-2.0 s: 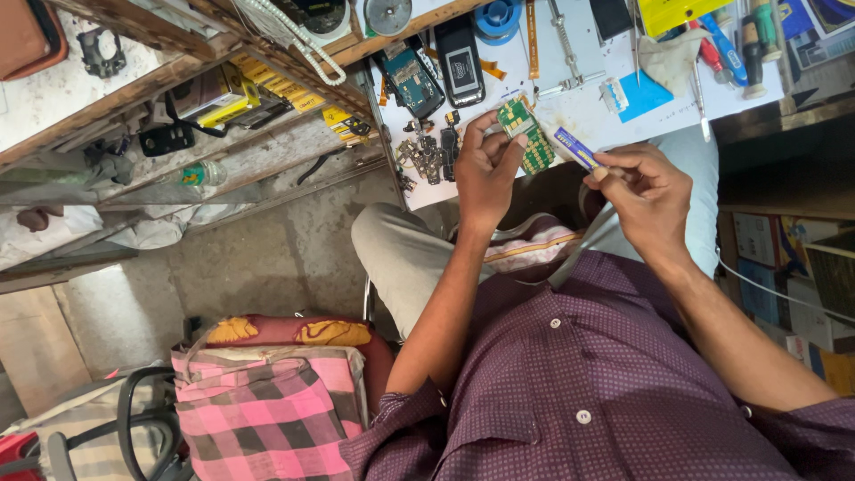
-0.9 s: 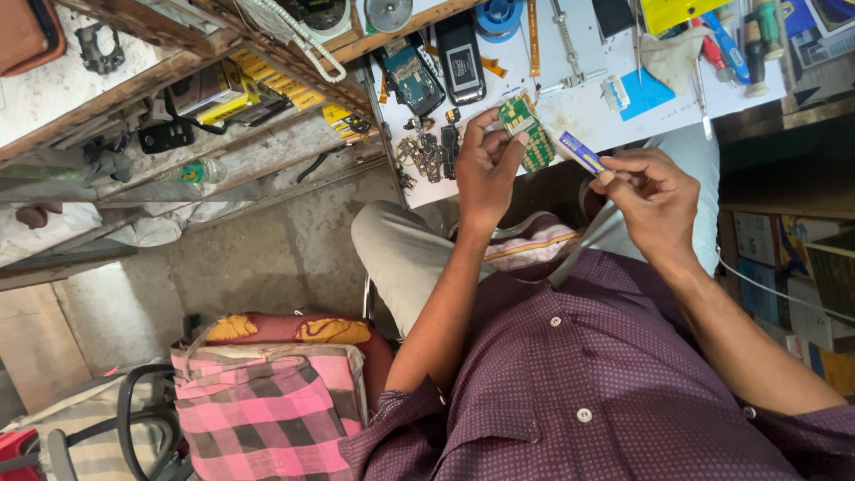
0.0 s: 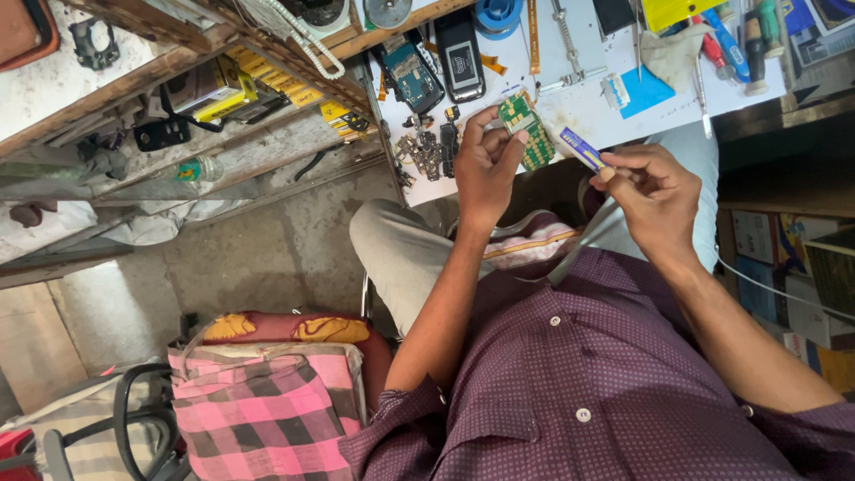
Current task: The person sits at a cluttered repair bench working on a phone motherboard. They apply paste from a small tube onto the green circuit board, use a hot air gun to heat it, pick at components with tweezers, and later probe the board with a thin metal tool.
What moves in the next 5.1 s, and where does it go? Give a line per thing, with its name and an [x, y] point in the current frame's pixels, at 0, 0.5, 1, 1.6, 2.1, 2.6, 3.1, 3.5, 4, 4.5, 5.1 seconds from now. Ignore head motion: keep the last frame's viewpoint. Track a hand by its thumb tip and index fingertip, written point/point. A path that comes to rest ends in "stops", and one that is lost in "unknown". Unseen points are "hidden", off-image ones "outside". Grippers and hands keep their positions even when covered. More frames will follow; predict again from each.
green circuit board: [526, 131] [532, 144] [535, 152] [538, 150] [540, 153] [538, 156] [537, 158] [539, 159] [542, 164] [542, 168] [548, 175]
paste syringe with blue label: [581, 148] [584, 159] [585, 162] [592, 169] [591, 165] [589, 174] [588, 171] [590, 171] [594, 180] [596, 187] [672, 177]
left hand: [522, 138]/[503, 111] [526, 151]/[509, 124] [530, 158]/[514, 132] [532, 158]/[515, 131] [535, 159]/[517, 133] [532, 162]/[513, 135] [532, 164]/[514, 136] [534, 165]/[516, 137] [536, 171]/[520, 144] [537, 175]/[519, 147] [543, 182]/[523, 155]
right hand: [609, 172]/[605, 160] [612, 181]/[607, 169] [614, 184]/[610, 171] [624, 194]/[616, 179] [620, 188]/[617, 176] [620, 199]/[614, 185] [619, 194]/[613, 181] [619, 193]/[615, 182] [626, 202]/[619, 190] [625, 210]/[620, 198] [680, 215]/[681, 189]

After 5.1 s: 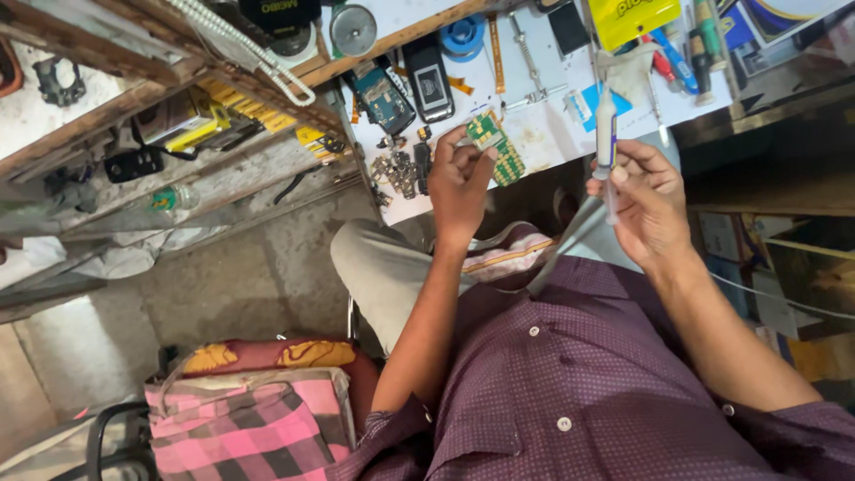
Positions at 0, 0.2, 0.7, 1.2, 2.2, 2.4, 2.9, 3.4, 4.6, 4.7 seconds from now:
green circuit board: [496, 147] [499, 147] [503, 150] [511, 154] [510, 162] [516, 171] [489, 175] [497, 175] [486, 171] [486, 171]
paste syringe with blue label: [607, 136] [621, 126] [719, 59] [721, 14] [710, 40] [710, 40] [710, 40] hidden hidden hidden
left hand: [491, 154]/[471, 130] [494, 153]/[474, 128] [499, 155]/[477, 131] [506, 160]/[486, 136] [503, 168]/[486, 140] [510, 177]/[494, 146] [483, 175]/[467, 145] [493, 169]/[478, 141] [503, 187]/[473, 158] [501, 194]/[473, 161]
right hand: [618, 172]/[618, 148] [635, 159]/[642, 134] [723, 107]/[734, 88] [710, 73]/[720, 50] [559, 161]/[557, 135] [534, 178]/[525, 156] [585, 186]/[575, 172] [574, 195]/[565, 182] stops

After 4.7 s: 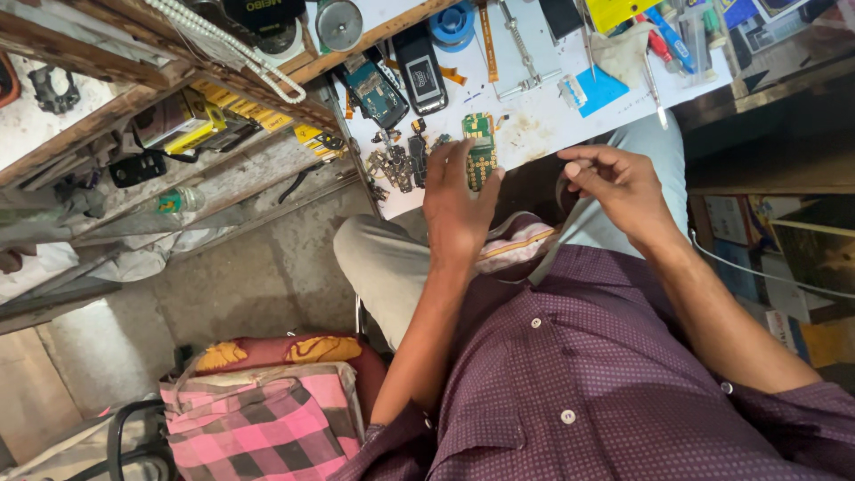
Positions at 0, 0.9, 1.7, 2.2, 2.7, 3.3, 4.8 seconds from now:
left hand: [498, 173]/[468, 141] [491, 199]/[491, 160] [501, 180]/[463, 138] [477, 177]/[471, 120] [465, 167]/[482, 106] [465, 160]/[445, 120] [487, 188]/[477, 178]
right hand: [570, 172]/[562, 157] [566, 175]/[557, 159] [566, 179]/[557, 165] [568, 179]/[559, 165] [560, 178]/[553, 163] [538, 161]/[528, 130] [521, 176]/[513, 142]

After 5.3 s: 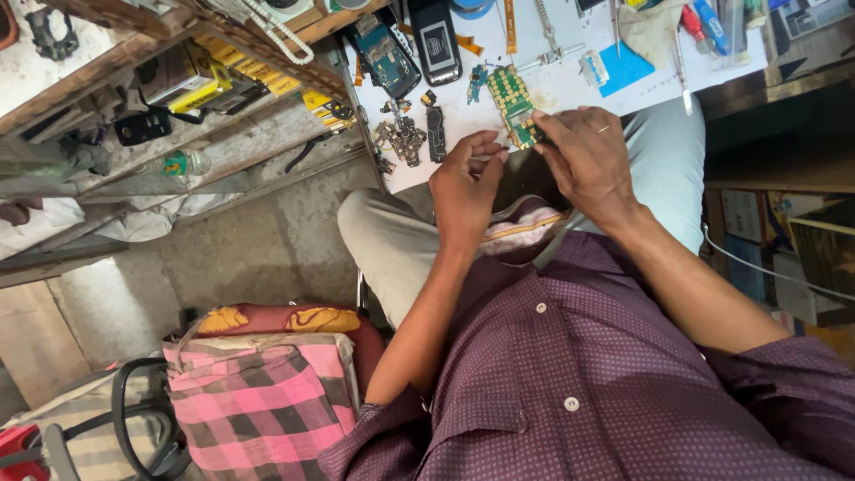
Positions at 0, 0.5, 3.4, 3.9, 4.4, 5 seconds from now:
green circuit board: [514, 107] [503, 103] [496, 97] stops
left hand: [501, 154]/[492, 134] [486, 149]/[483, 133] [466, 156]/[464, 146] [466, 158]/[464, 149] [470, 166]/[468, 159] [517, 151]/[514, 137]

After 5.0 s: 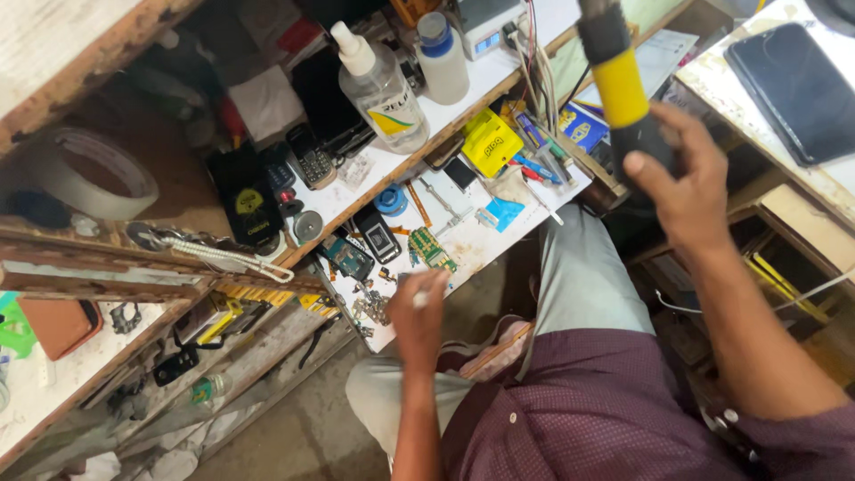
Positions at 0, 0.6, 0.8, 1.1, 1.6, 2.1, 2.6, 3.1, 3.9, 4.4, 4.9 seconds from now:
black and yellow hot air gun: [620, 88] [580, 191] [601, 199] [612, 215] [610, 237] [565, 236] [558, 235] [596, 192] [579, 205] [523, 211] [466, 218]
left hand: [446, 278]/[442, 270] [599, 201]/[591, 194] [612, 211]/[612, 205] [614, 226]/[631, 230] [398, 279]/[407, 241] [372, 300]/[383, 254] [367, 309]/[385, 266] [424, 292]/[412, 282] [425, 278]/[420, 275] stops
right hand: [630, 159]/[648, 114] [591, 312]/[600, 285] [595, 290]/[599, 229] [615, 269]/[627, 204] [649, 258]/[626, 224] [603, 246]/[580, 224] [595, 237]/[574, 222] [620, 212]/[609, 186] [586, 217]/[591, 191] [520, 222]/[533, 190] [466, 226]/[471, 197]

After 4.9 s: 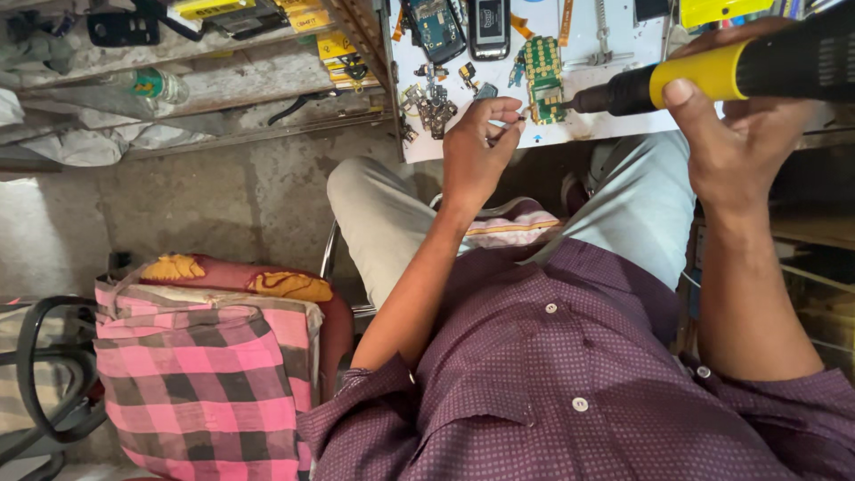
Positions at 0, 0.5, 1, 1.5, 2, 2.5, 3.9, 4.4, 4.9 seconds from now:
black and yellow hot air gun: [701, 77] [659, 76] [687, 78] outside outside outside [732, 59] [657, 60] [635, 57]
metal tweezers: [667, 39] [667, 39] [667, 39] [667, 39] [667, 39] [681, 33] [466, 207] [427, 138] [446, 120]
left hand: [520, 125]/[514, 103] [515, 127]/[508, 107] [477, 80]/[463, 56] [655, 34]/[646, 36] [672, 14]/[669, 2] [710, 9]/[701, 14] [475, 215]/[470, 203] [437, 137]/[431, 129] [458, 123]/[446, 107]
right hand: [676, 90]/[722, 50] [632, 89]/[676, 45] [658, 97]/[706, 52] outside outside outside [700, 74]/[742, 28] [641, 83]/[665, 54] [615, 70]/[627, 54]

